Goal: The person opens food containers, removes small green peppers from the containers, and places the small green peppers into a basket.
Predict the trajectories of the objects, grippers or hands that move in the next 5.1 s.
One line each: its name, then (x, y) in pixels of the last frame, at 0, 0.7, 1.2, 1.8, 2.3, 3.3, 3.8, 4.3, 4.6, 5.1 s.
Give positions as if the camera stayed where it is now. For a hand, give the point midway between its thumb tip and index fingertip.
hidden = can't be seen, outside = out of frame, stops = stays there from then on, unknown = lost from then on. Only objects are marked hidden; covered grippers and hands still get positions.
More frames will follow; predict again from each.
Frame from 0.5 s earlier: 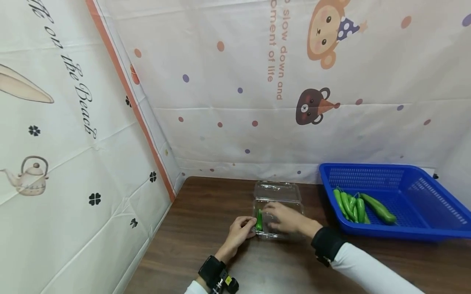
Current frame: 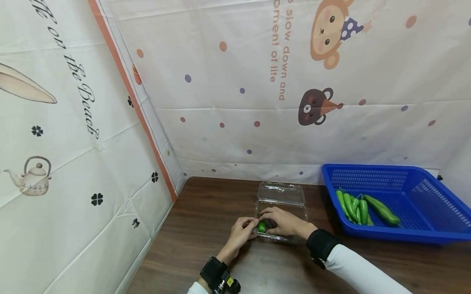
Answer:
small green pepper: (262, 225) (273, 227) (276, 212) (268, 183) (276, 170) (340, 133) (362, 141) (377, 147) (381, 156) (371, 175)
right hand: (264, 230) (273, 230) (278, 215) (268, 188) (276, 171) (342, 131) (366, 142) (382, 150) (386, 155) (374, 175)

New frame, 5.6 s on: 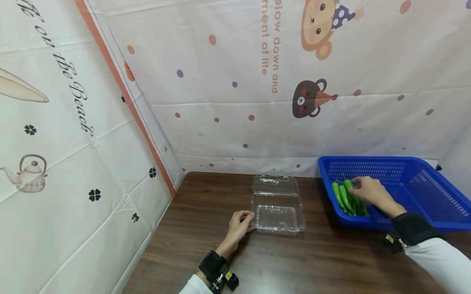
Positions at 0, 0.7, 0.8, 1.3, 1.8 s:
small green pepper: (350, 188) (353, 199) (354, 199) (354, 203) (354, 203)
right hand: (356, 188) (357, 198) (358, 198) (357, 183) (336, 162)

